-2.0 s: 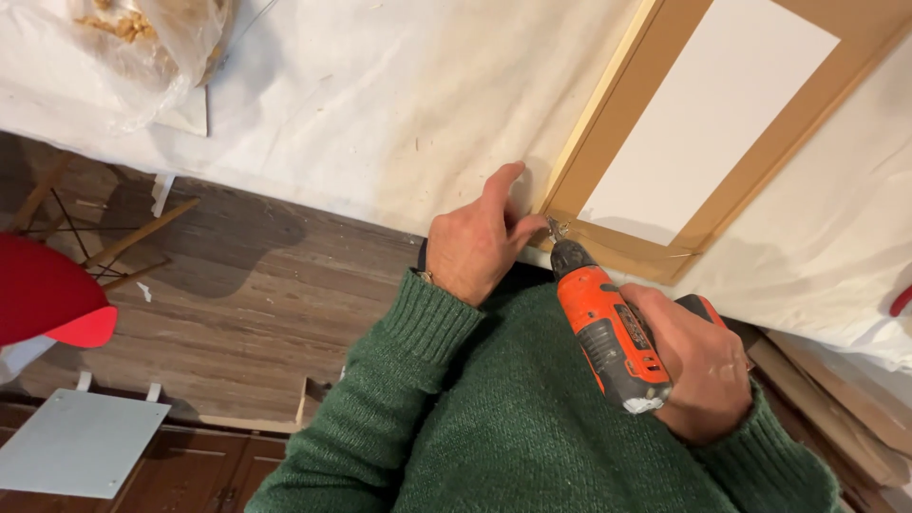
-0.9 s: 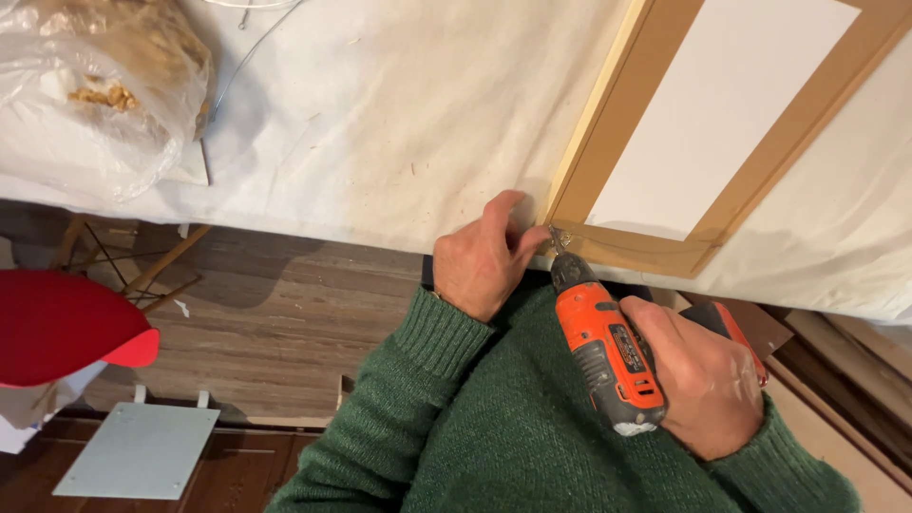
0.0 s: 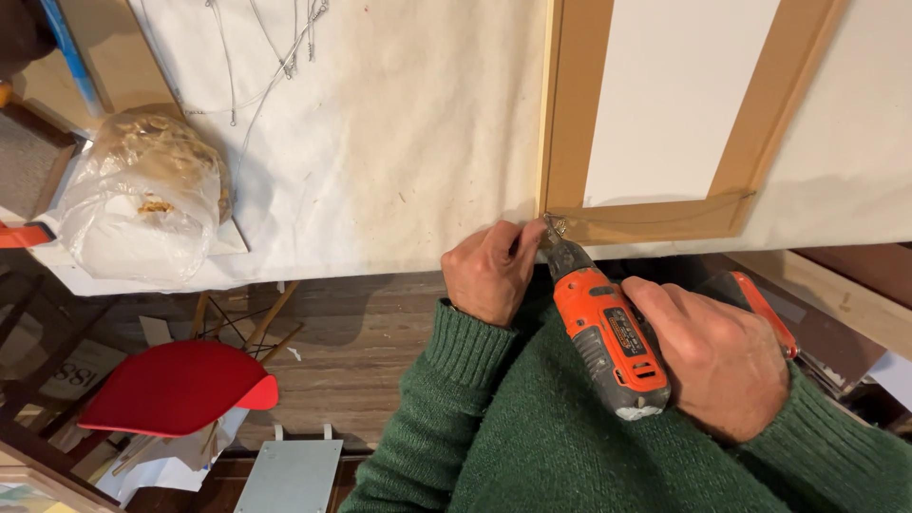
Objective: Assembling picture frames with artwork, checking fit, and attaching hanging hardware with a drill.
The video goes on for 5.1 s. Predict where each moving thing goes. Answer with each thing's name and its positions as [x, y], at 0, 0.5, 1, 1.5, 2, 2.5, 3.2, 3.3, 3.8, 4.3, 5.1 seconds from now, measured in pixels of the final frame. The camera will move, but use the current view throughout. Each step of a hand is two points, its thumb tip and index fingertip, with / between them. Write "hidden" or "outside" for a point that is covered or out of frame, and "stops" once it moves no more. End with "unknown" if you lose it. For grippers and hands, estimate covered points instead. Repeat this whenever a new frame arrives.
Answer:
orange and black cordless drill: [608, 333] [608, 338] [604, 340] [612, 335] [623, 325] [604, 360] [616, 333] [619, 331] [624, 332] [631, 327] [634, 325]
wooden picture frame with hanging wire: [680, 83] [682, 93] [675, 99] [674, 103] [672, 100] [690, 86] [703, 62] [700, 63] [690, 68] [689, 62] [699, 58]
left hand: [540, 222]/[513, 250] [541, 226]/[516, 251] [537, 229]/[513, 253] [536, 232]/[510, 255] [532, 235]/[507, 257] [526, 244]/[507, 256] [547, 226]/[550, 210] [546, 228]/[550, 211] [546, 235]/[551, 213] [547, 233]/[551, 209] [549, 228]/[565, 190]

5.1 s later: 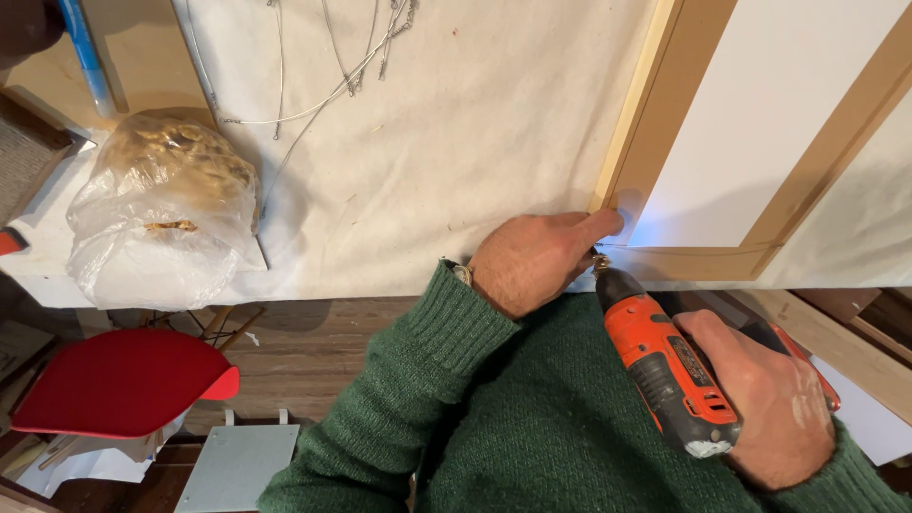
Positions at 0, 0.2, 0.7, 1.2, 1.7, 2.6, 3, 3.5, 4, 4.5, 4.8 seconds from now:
orange and black cordless drill: [667, 365] [666, 364] [663, 360] [672, 373] [794, 511] outside outside outside outside outside outside
wooden picture frame with hanging wire: [772, 111] [771, 110] [769, 106] [774, 119] [783, 185] [814, 140] [770, 123] [767, 123] [727, 150] [703, 162] [690, 178]
left hand: [590, 259]/[613, 224] [591, 260]/[612, 225] [589, 256]/[610, 220] [590, 257]/[612, 222] [583, 292]/[604, 259] [683, 295]/[682, 250] [714, 296]/[712, 255] [675, 289]/[661, 246] [588, 307]/[540, 281] [565, 305]/[550, 254] [560, 314]/[557, 267]
right hand: [671, 371]/[678, 323] [671, 374]/[679, 325] [671, 367]/[679, 324] [680, 380]/[683, 326] [721, 440]/[735, 359] outside outside outside outside outside outside

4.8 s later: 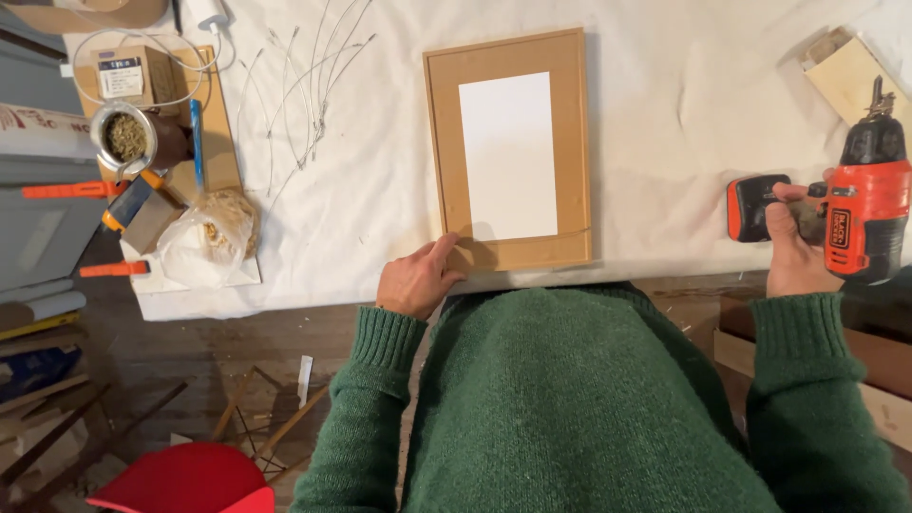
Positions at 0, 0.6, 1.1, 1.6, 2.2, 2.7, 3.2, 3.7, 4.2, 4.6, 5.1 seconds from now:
orange and black cordless drill: [862, 207] [834, 226] stops
wooden picture frame with hanging wire: [509, 157] [511, 153] [506, 150] [506, 149] [524, 140] outside outside outside outside outside outside
left hand: [465, 271]/[453, 238] [454, 270]/[438, 234] [440, 217]/[432, 180] [454, 97]/[446, 66] [451, 43]/[449, 40] outside outside outside outside outside outside
right hand: [773, 214]/[824, 184] [712, 261]/[733, 257] [578, 216]/[589, 199] [571, 270]/[570, 280] [579, 250]/[587, 244] outside outside outside outside outside outside

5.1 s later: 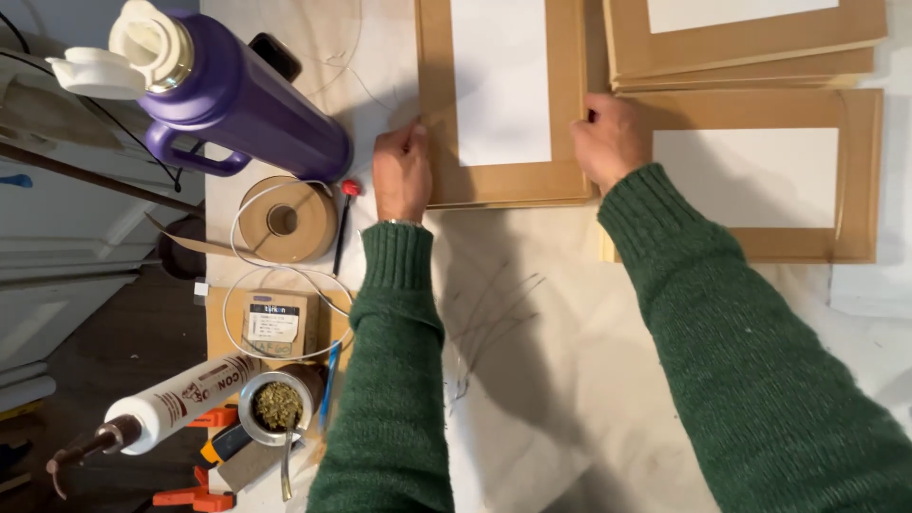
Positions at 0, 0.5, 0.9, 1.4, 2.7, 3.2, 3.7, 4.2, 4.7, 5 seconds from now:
wooden picture frame with red artwork: [502, 68] [521, 145] [639, 419] outside outside outside outside outside outside outside
left hand: [417, 128]/[419, 121] [449, 236]/[440, 204] [534, 441]/[531, 407] [671, 446]/[670, 424] [625, 494]/[637, 457] [594, 511]/[604, 465] outside/[568, 503] outside/[603, 491] outside outside
right hand: [572, 121]/[581, 101] [628, 198]/[630, 160] [723, 435]/[719, 399] outside outside outside unknown

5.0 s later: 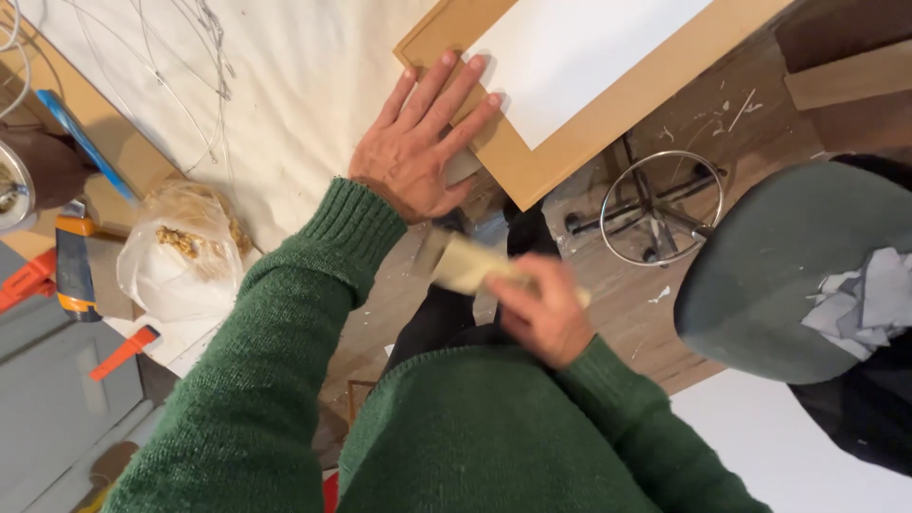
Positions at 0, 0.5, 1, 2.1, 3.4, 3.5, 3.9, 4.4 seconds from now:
wooden picture frame with red artwork: [584, 40] [574, 38] [577, 26] [566, 27] [609, 6] [604, 34] [580, 65] [548, 74]
wooden sanding block: [492, 271] [536, 211] [507, 224] [648, 95] outside [836, 110] [779, 7] outside
left hand: [471, 183]/[496, 93] [466, 182]/[488, 92] [473, 177]/[490, 86] [467, 186]/[483, 94] [465, 178]/[491, 95] [462, 188]/[488, 110] [459, 211]/[430, 152] [446, 193]/[422, 164]
right hand: [521, 295]/[511, 274] [555, 249]/[558, 213] [543, 253]/[545, 221] [631, 104]/[683, 73] outside [833, 126]/[830, 85] [760, 23]/outside outside

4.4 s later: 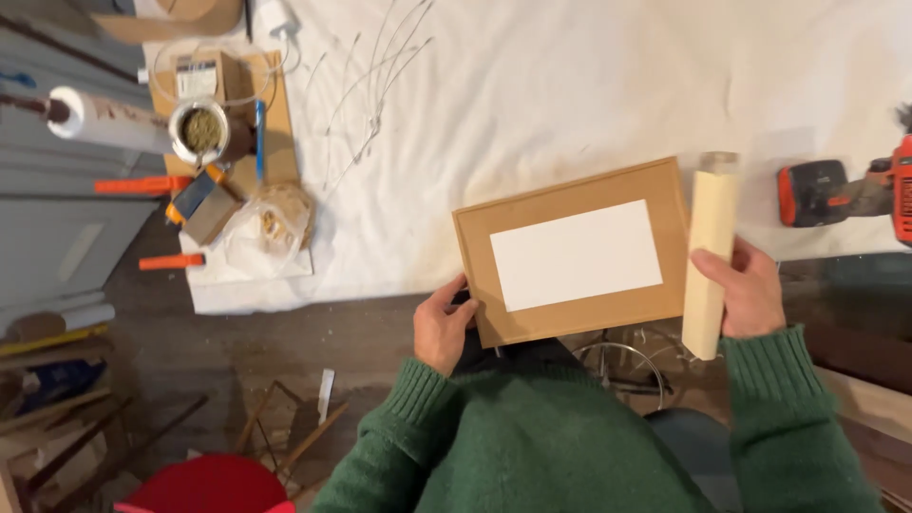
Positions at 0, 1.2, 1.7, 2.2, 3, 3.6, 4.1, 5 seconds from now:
wooden picture frame with red artwork: [576, 255] [522, 253] [559, 252] [569, 239] [617, 217] [643, 231] [579, 204] [561, 175]
wooden sanding block: [708, 256] [695, 279] [732, 283] [745, 262] [744, 474] [773, 349] [757, 24] outside
left hand: [471, 302]/[462, 274] [400, 283]/[395, 253] [434, 257]/[428, 237] [448, 257]/[445, 235] [508, 211]/[500, 165] [539, 243]/[528, 195] [473, 246]/[458, 211] [477, 211]/[467, 176]
right hand: [699, 260]/[694, 234] [681, 301]/[679, 249] [707, 309]/[735, 225] [723, 287]/[730, 236] [729, 460]/[747, 450] [744, 381]/[785, 362] [727, 45]/[735, 5] [677, 55]/[653, 58]

